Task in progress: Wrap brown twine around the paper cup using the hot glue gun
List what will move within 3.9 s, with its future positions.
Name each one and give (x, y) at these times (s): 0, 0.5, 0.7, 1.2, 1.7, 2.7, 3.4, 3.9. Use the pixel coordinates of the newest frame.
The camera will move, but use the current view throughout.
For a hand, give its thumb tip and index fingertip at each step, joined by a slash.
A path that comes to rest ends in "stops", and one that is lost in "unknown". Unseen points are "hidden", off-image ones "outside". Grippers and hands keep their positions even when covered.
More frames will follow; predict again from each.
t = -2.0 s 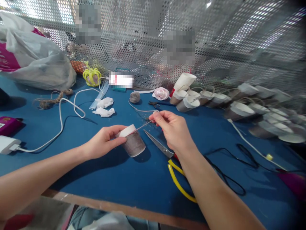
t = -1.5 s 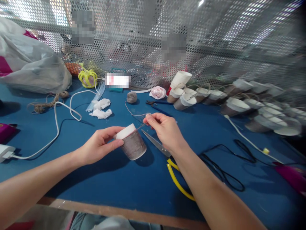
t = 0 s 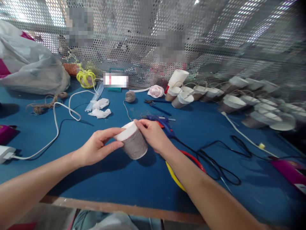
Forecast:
twine-wrapped paper cup: (133, 141) (130, 131) (129, 133) (128, 137) (134, 153) (130, 139) (127, 137) (127, 137)
blue hot glue gun: (163, 123) (163, 123) (163, 123) (163, 123) (163, 123) (162, 115) (156, 138) (156, 142)
left hand: (122, 143)/(127, 133) (123, 141)/(125, 133) (123, 138)/(122, 137) (123, 140)/(121, 142) (128, 154)/(124, 157) (123, 141)/(119, 145) stops
right hand: (134, 119)/(133, 129) (128, 140)/(127, 126) (127, 144)/(128, 125) (124, 145)/(126, 128) (118, 113)/(111, 123) (161, 124)/(163, 118) (152, 145)/(149, 144) (153, 148)/(151, 145)

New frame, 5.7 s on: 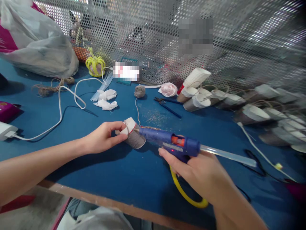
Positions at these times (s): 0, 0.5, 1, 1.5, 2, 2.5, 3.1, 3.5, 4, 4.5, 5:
blue hot glue gun: (172, 142) (172, 142) (173, 140) (172, 136) (173, 137) (174, 139) (176, 141) (173, 137) (174, 141) (172, 146) (170, 150)
right hand: (164, 148)/(161, 152) (163, 147)/(161, 153) (162, 144)/(174, 163) (163, 141)/(173, 158) (164, 142)/(174, 160) (163, 144)/(169, 157) (163, 145)/(171, 159) (164, 143)/(174, 161) (163, 146)/(173, 163) unknown

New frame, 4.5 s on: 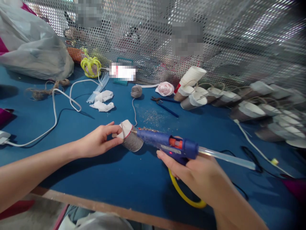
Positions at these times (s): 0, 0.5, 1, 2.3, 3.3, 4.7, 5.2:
twine-wrapped paper cup: (131, 136) (129, 136) (129, 136) (129, 135) (131, 136) (133, 146) (135, 150)
blue hot glue gun: (169, 146) (167, 150) (167, 151) (166, 149) (171, 123) hidden (175, 125)
left hand: (123, 140)/(121, 142) (122, 139)/(120, 142) (123, 139)/(120, 142) (123, 138)/(119, 141) (123, 139)/(120, 142) (126, 142)/(128, 144) (126, 146)/(127, 148)

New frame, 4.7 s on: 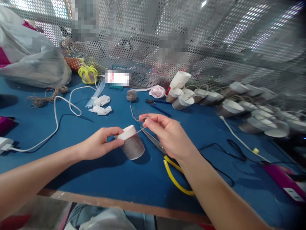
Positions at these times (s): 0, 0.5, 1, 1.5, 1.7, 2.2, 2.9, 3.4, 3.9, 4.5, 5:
twine-wrapped paper cup: (131, 143) (133, 146) (135, 151) (136, 150) (135, 148) (130, 146) (130, 146) (130, 145) (136, 150) (139, 154) (132, 139)
left hand: (125, 140)/(126, 142) (125, 143)/(126, 146) (125, 149)/(128, 150) (124, 151)/(127, 152) (126, 158)/(130, 148) (130, 150)/(127, 151) (130, 150)/(130, 149) (128, 148)/(125, 152) (130, 153)/(130, 156) (133, 154)/(132, 159) (126, 141)/(126, 145)
right hand: (144, 120)/(144, 124) (145, 124)/(144, 128) (139, 128)/(140, 133) (141, 129)/(141, 139) (141, 129)/(141, 137) (136, 134)/(136, 138) (137, 135)/(135, 136) (136, 136)/(136, 139) (121, 122)/(122, 124) (122, 101)/(128, 109) (169, 129)/(173, 130)

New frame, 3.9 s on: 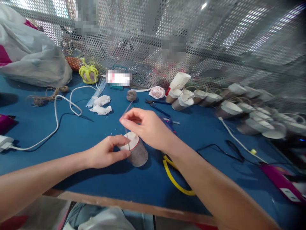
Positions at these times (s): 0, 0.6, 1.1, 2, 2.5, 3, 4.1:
twine-wrapped paper cup: (135, 149) (139, 154) (131, 139) (129, 135) stops
blue hot glue gun: (168, 123) (167, 122) (167, 122) (165, 142) (160, 142) (159, 143) (159, 147)
left hand: (130, 153)/(129, 156) (133, 154)/(132, 159) (126, 141)/(126, 145) (125, 137)/(123, 143) stops
right hand: (121, 122)/(123, 124) (122, 101)/(128, 110) (168, 130)/(172, 130) (158, 152)/(156, 149) (156, 147)/(153, 150) (157, 148)/(153, 152) (155, 153)/(152, 156)

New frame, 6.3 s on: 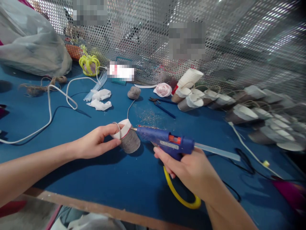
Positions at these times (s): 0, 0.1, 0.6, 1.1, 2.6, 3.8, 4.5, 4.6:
blue hot glue gun: (168, 142) (169, 143) (168, 139) (168, 139) (168, 142) (167, 136) stops
right hand: (155, 147)/(163, 162) (155, 147)/(164, 164) (155, 146)/(160, 158) (155, 146)/(161, 159) (156, 148)/(161, 161) (155, 141)/(157, 152) (155, 142)/(156, 152) (155, 143)/(157, 155)

